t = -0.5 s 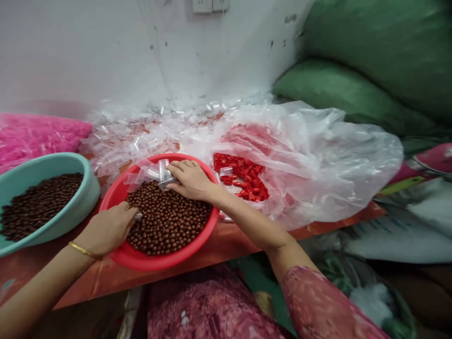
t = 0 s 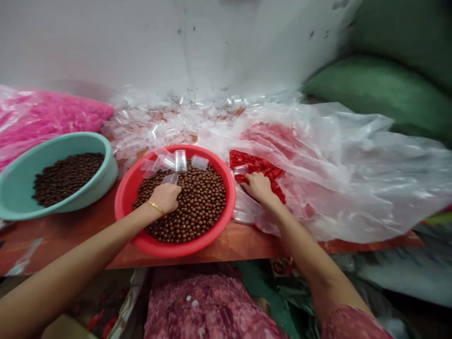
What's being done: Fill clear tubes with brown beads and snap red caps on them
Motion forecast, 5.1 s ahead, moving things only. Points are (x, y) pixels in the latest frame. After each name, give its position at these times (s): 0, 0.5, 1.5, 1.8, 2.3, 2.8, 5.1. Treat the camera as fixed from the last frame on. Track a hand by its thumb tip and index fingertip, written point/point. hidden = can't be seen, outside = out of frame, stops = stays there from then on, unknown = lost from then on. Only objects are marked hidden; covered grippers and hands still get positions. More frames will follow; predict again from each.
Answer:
clear plastic tube: (158, 199) (168, 195) (161, 206) (157, 207) (154, 197) (161, 204) hidden
red cap: hidden (256, 170) (165, 187) (178, 189) (187, 190) (156, 188) hidden
left hand: (172, 198)/(175, 201) (170, 206)/(170, 191) (166, 217)/(161, 208) (158, 216)/(155, 206) (150, 213)/(153, 202) (157, 217)/(160, 208) (66, 280)/(76, 268)
right hand: (242, 183)/(246, 180) (249, 173)/(250, 170) (169, 194)/(161, 184) (176, 200)/(173, 191) (181, 197)/(191, 199) (143, 197)/(160, 197) (260, 186)/(257, 184)

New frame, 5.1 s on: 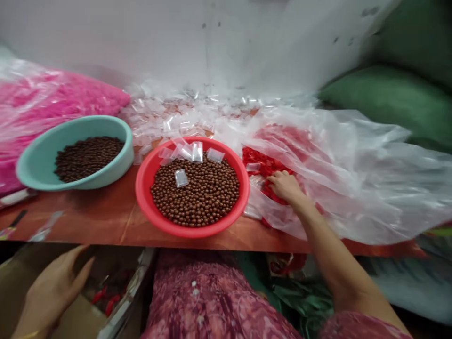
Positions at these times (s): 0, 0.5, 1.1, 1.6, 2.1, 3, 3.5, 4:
clear plastic tube: (182, 178) (183, 183) (194, 183) (186, 190) (181, 191) (182, 203) (158, 219) hidden
red cap: hidden (260, 174) (234, 177) (230, 174) (183, 183) (184, 199) (161, 212) hidden
left hand: (89, 248)/(97, 238) (179, 180)/(180, 181) (193, 189)/(199, 185) (189, 196)/(190, 185) (185, 198)/(188, 193) (185, 211)/(182, 211) (162, 216)/(160, 211) (103, 252)/(112, 247)
right hand: (270, 183)/(266, 182) (261, 171)/(256, 168) (236, 178)/(230, 174) (226, 179)/(223, 172) (187, 188)/(176, 178) (178, 162)/(161, 167) (201, 171)/(188, 166) (259, 179)/(259, 180)

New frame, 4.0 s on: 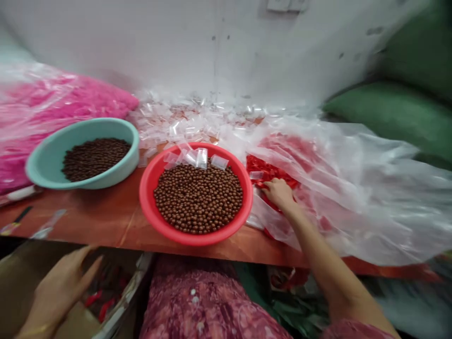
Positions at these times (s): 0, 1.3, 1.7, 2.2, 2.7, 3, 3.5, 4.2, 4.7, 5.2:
clear plastic tube: (171, 158) (179, 200) (194, 194) (200, 182) (192, 195) (191, 198) (187, 204) (192, 218) hidden hidden
red cap: hidden (235, 180) (235, 180) (230, 181) (223, 180) (191, 192) (189, 198) (192, 217) hidden hidden
left hand: (103, 255)/(112, 249) (182, 207)/(183, 196) (188, 192)/(187, 196) (203, 191)/(203, 182) (194, 206)/(197, 196) (193, 207)/(194, 203) (191, 212)/(187, 211) (192, 226)/(190, 219) unknown
right hand: (262, 188)/(262, 188) (235, 186)/(235, 184) (237, 186)/(236, 184) (229, 186)/(234, 184) (226, 183)/(219, 177) (200, 198)/(187, 187) (198, 209)/(183, 189) (175, 187)/(162, 176) (254, 186)/(252, 184) (273, 178)/(271, 184)

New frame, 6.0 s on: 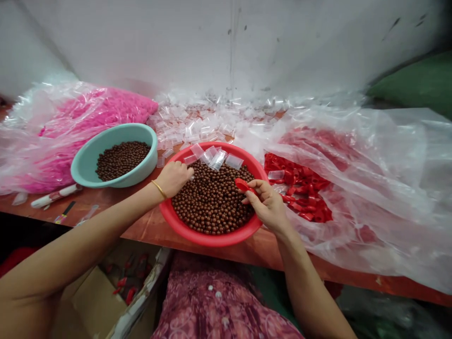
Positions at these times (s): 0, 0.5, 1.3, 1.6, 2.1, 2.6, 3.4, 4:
clear plastic tube: (200, 171) (210, 186) (203, 197) (203, 199) (203, 204) (201, 197) (196, 201) (195, 201)
red cap: (243, 186) (249, 189) (220, 183) (215, 185) (215, 199) (210, 182) (199, 195) (198, 193)
left hand: (188, 174)/(187, 176) (212, 193)/(214, 189) (210, 207)/(208, 201) (210, 210)/(208, 203) (203, 217)/(205, 211) (206, 207)/(204, 202) (200, 210)/(198, 207) (199, 211)/(197, 208)
right hand: (246, 191)/(247, 187) (246, 192)/(246, 193) (221, 187)/(219, 181) (215, 192)/(212, 180) (206, 213)/(210, 203) (212, 186)/(205, 180) (203, 207)/(190, 187) (205, 209)/(190, 187)

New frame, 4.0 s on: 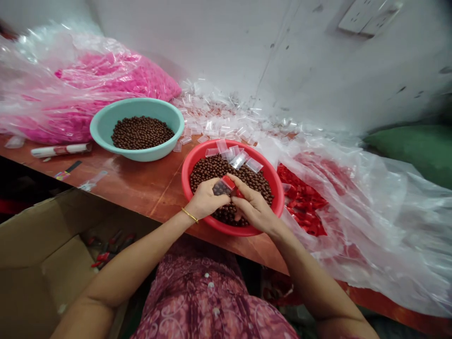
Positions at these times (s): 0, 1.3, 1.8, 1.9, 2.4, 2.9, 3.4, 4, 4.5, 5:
clear plastic tube: (222, 188) (184, 218) hidden hidden hidden hidden hidden hidden hidden hidden
red cap: (229, 182) (187, 211) hidden hidden hidden hidden hidden hidden hidden hidden
clear plastic tube: (211, 152) (211, 152) (211, 152) (211, 152) (214, 150) hidden hidden (210, 173) (230, 174) (233, 188)
red cap: hidden hidden hidden (305, 203) (268, 182) (263, 183) (263, 183) (265, 182) (269, 179) (249, 191)
clear plastic tube: (222, 146) (222, 146) (222, 146) (222, 146) (222, 146) (221, 146) (219, 146) (211, 153) stops
left hand: (227, 198)/(224, 195) (206, 213)/(201, 213) unknown
right hand: (233, 198)/(223, 174) (275, 181)/(261, 175) (299, 205)/(299, 207) (304, 201)/(302, 200) (279, 193)/(270, 182) (272, 192)/(264, 184) (272, 191)/(264, 184) (273, 191)/(265, 183) (276, 191)/(269, 183) (251, 190)/(246, 190)

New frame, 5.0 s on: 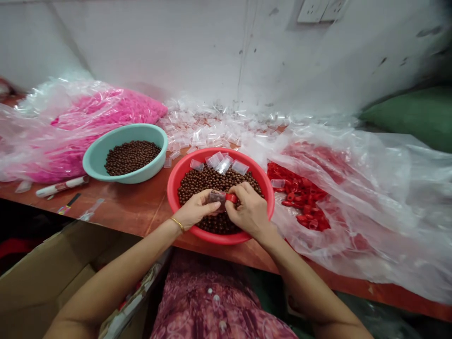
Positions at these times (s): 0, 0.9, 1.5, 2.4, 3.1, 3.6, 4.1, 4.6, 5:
clear plastic tube: (217, 197) (212, 201) (210, 203) (209, 203) (214, 215) hidden hidden hidden hidden
red cap: (232, 198) (228, 184) (222, 193) (212, 196) (218, 212) hidden hidden hidden hidden
clear plastic tube: (197, 165) (197, 165) (197, 165) (197, 165) (197, 165) (197, 165) (197, 165) (201, 165) (209, 183)
red cap: hidden hidden hidden hidden hidden hidden hidden (293, 194) (300, 203)
left hand: (225, 205)/(222, 196) (216, 213)/(215, 205) (211, 217)/(214, 210) (214, 210)/(212, 208) (215, 221)/(215, 218) unknown
right hand: (233, 197)/(229, 196) (220, 192)/(217, 187) (220, 199)/(215, 200) (216, 205)/(204, 189) (205, 179)/(193, 173) (270, 185)/(263, 183) (287, 196)/(287, 191) (290, 197)/(283, 192) (304, 201)/(284, 196)

